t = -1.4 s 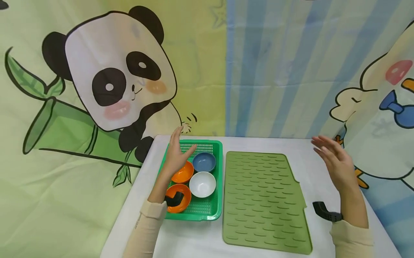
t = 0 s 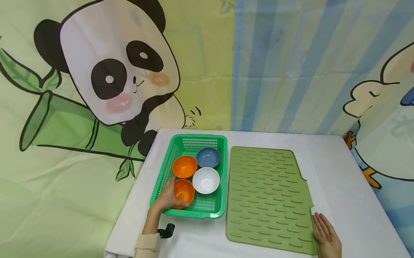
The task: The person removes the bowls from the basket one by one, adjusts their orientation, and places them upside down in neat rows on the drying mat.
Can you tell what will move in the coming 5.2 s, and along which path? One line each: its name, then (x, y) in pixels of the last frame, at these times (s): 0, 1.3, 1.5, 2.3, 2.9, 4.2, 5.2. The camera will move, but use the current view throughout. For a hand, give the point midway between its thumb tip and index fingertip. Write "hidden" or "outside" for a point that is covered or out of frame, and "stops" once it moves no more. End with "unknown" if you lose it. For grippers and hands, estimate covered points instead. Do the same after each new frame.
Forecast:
orange bowl: (182, 193) (177, 181) (180, 164) (211, 154) (241, 176) (242, 169) (242, 168)
left hand: (180, 190) (175, 179) (173, 161) (205, 154) (234, 176) (234, 169) (235, 168)
right hand: (317, 222) (316, 221) (316, 222) (316, 223) (316, 223) (247, 173) (245, 172)

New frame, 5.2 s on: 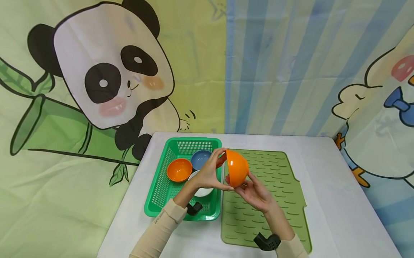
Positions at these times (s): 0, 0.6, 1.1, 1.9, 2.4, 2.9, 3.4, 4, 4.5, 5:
orange bowl: (236, 168) (244, 165) (238, 175) (235, 178) (235, 176) (236, 177) (252, 164) (255, 158) (252, 170) (252, 173)
left hand: (229, 169) (223, 160) (231, 171) (231, 176) (229, 175) (230, 177) (248, 163) (251, 159) (247, 170) (246, 173)
right hand: (239, 173) (252, 165) (249, 169) (245, 168) (245, 172) (242, 178) (258, 163) (258, 157) (253, 169) (252, 172)

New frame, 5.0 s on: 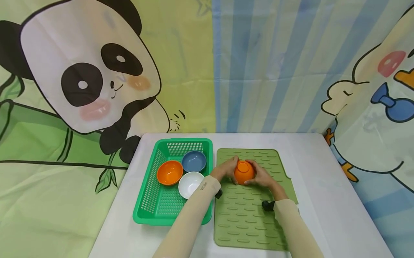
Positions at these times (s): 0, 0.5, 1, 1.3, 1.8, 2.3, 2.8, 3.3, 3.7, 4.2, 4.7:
orange bowl: (169, 173) (169, 173) (169, 173) (169, 173) (169, 173) (169, 173) (171, 172) (171, 172) (170, 170) (186, 151) (214, 166)
left hand: (238, 173) (238, 173) (242, 165) (227, 142) (170, 146) (173, 165) (173, 171) (173, 172) (172, 169) (186, 150) (209, 164)

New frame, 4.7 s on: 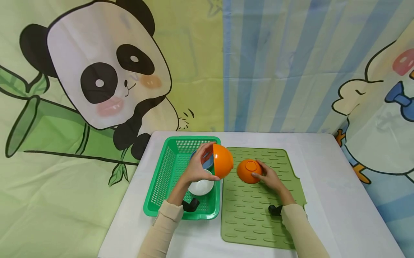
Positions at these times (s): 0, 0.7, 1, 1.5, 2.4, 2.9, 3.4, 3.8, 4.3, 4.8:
orange bowl: (222, 161) (233, 169) (234, 166) (236, 166) (235, 165) (235, 169) (236, 171) (235, 171) (234, 168) (237, 167)
left hand: (217, 159) (228, 167) (229, 164) (230, 163) (229, 162) (224, 160) (230, 169) stops
right hand: (254, 168) (257, 162) (258, 160) (236, 176) (238, 171) (244, 169) (246, 166) (244, 165) (245, 158) (245, 163)

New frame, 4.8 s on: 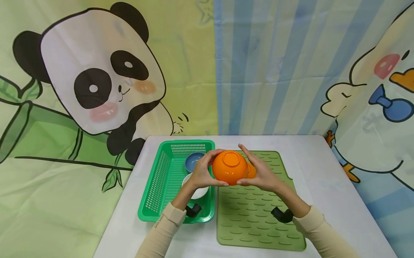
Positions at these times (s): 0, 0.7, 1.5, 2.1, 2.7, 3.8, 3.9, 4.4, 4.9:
orange bowl: (230, 168) (236, 167) (272, 166) (276, 176) (275, 177) stops
left hand: (224, 168) (232, 167) (268, 167) (272, 176) (270, 177) (274, 176) (277, 173) (214, 137) (182, 164)
right hand: (237, 164) (242, 166) (275, 166) (278, 175) stops

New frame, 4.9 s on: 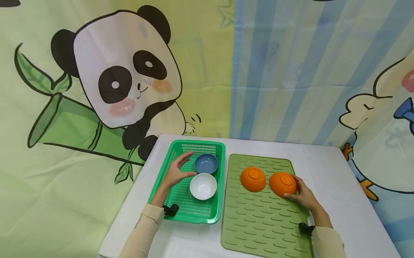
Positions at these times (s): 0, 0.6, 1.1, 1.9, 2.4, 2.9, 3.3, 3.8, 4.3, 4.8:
white bowl: (203, 186) (203, 186) (204, 186) (204, 186) (203, 177) (210, 163) (232, 166) (243, 172) stops
left hand: (192, 164) (201, 177) (204, 186) (204, 187) (202, 178) (205, 163) (223, 165) (234, 171) (235, 170) (235, 168)

